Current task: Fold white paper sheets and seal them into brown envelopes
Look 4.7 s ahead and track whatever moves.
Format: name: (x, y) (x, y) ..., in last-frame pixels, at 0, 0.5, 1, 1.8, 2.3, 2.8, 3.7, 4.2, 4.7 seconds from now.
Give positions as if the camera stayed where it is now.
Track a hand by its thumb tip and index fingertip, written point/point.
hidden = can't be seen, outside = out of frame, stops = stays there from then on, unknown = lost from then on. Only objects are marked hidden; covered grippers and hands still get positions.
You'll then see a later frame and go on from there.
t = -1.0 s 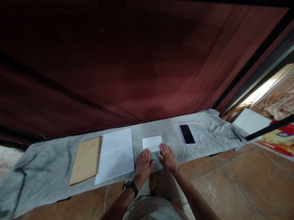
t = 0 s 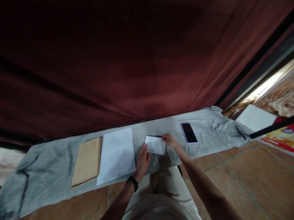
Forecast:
brown envelope: (87, 161) (87, 161) (87, 161) (87, 161) (87, 161) (87, 161) (106, 155) (118, 151) (134, 154)
left hand: (149, 153)/(148, 145) (147, 149)/(146, 148) (146, 146)/(151, 145) (149, 147)/(148, 147) (159, 165)/(158, 154) (143, 160)/(140, 149) unknown
right hand: (162, 141)/(161, 142) (162, 142)/(162, 143) (158, 152)/(158, 152) (164, 149)/(165, 150) (167, 149)/(168, 148) (159, 157)/(157, 149) (159, 158)/(157, 149) (155, 155)/(155, 148) (148, 157)/(145, 157)

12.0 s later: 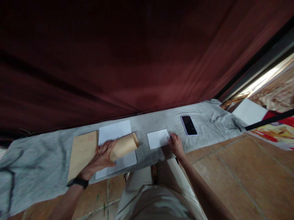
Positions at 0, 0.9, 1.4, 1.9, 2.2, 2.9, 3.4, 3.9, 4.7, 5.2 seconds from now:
folded white paper: (158, 139) (158, 139) (158, 139) (158, 139) (158, 139) (159, 138) (161, 145) (159, 143) stops
left hand: (113, 163)/(115, 141) (130, 163)/(130, 144) (159, 156)/(157, 144) (160, 160)/(154, 147) (159, 159)/(154, 147) (156, 143)/(153, 138) (153, 138)/(153, 137) (148, 137)/(148, 140) (153, 147)/(152, 144) (153, 149)/(149, 145)
right hand: (170, 140)/(170, 134) (170, 143)/(171, 135) (162, 145)/(158, 138) (156, 143)/(153, 136) (154, 141)/(153, 133) (163, 147)/(159, 139) (165, 140)/(166, 145) (170, 139)/(169, 140) (171, 134)/(168, 132) (159, 148)/(157, 139)

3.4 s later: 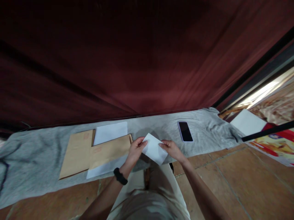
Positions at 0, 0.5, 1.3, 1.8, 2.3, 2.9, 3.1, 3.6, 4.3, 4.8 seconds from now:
brown envelope: (111, 151) (111, 151) (111, 151) (111, 151) (112, 151) (120, 150) (126, 155) (131, 158) (129, 157) (122, 154)
left hand: (147, 141)/(148, 140) (143, 140)/(143, 142) (148, 150)/(147, 148) (147, 153)/(144, 148) (118, 162)/(117, 139) (124, 162)/(122, 139) (131, 166)/(132, 143) (136, 169)/(141, 150) (131, 167)/(137, 148) (122, 163)/(125, 144)
right hand: (159, 145)/(160, 150) (164, 144)/(163, 144) (166, 139)/(164, 137) (154, 152)/(153, 143) (154, 153)/(153, 144) (150, 148)/(146, 144) (142, 153)/(138, 153) (145, 165)/(141, 156) (145, 155)/(141, 152) (158, 146)/(160, 140)

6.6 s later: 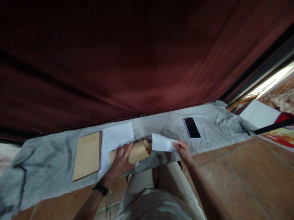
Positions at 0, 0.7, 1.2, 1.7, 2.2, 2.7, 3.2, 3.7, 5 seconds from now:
folded white paper: (164, 144) (160, 151) (157, 150) (156, 147) hidden hidden hidden hidden hidden
brown envelope: (130, 154) (130, 155) (133, 154) (138, 155) (140, 154) (151, 136) (154, 137) (155, 134) (150, 133)
left hand: (132, 163)/(132, 144) (134, 162)/(132, 145) (135, 164)/(134, 144) (139, 166)/(138, 145) (141, 163)/(143, 145) (147, 149)/(145, 144) (162, 147)/(160, 147) (157, 145)/(154, 142) (151, 150)/(151, 143)
right hand: (172, 142)/(170, 142) (167, 148)/(165, 151) (163, 148)/(164, 155) (156, 150)/(154, 150) (155, 151)/(154, 155) (165, 142)/(161, 146) (164, 143)/(162, 147) (165, 143)/(164, 148) (159, 148)/(155, 143)

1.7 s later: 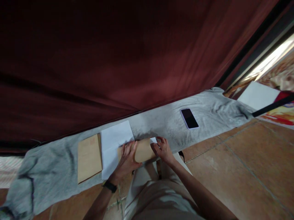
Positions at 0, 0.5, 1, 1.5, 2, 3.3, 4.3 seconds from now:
brown envelope: (138, 152) (139, 150) (148, 132) (151, 132) (152, 130) (148, 129) (147, 129)
left hand: (140, 162)/(136, 142) (141, 159)/(141, 141) (145, 145)/(143, 141) (160, 141)/(159, 141) (155, 139)/(152, 138) (150, 145)/(150, 139) (148, 144)/(149, 142)
right hand: (154, 145)/(153, 146) (154, 146)/(153, 150) (162, 136)/(159, 141) (162, 137)/(161, 141) (163, 137)/(163, 142) (157, 142)/(154, 138) (157, 139)/(156, 139)

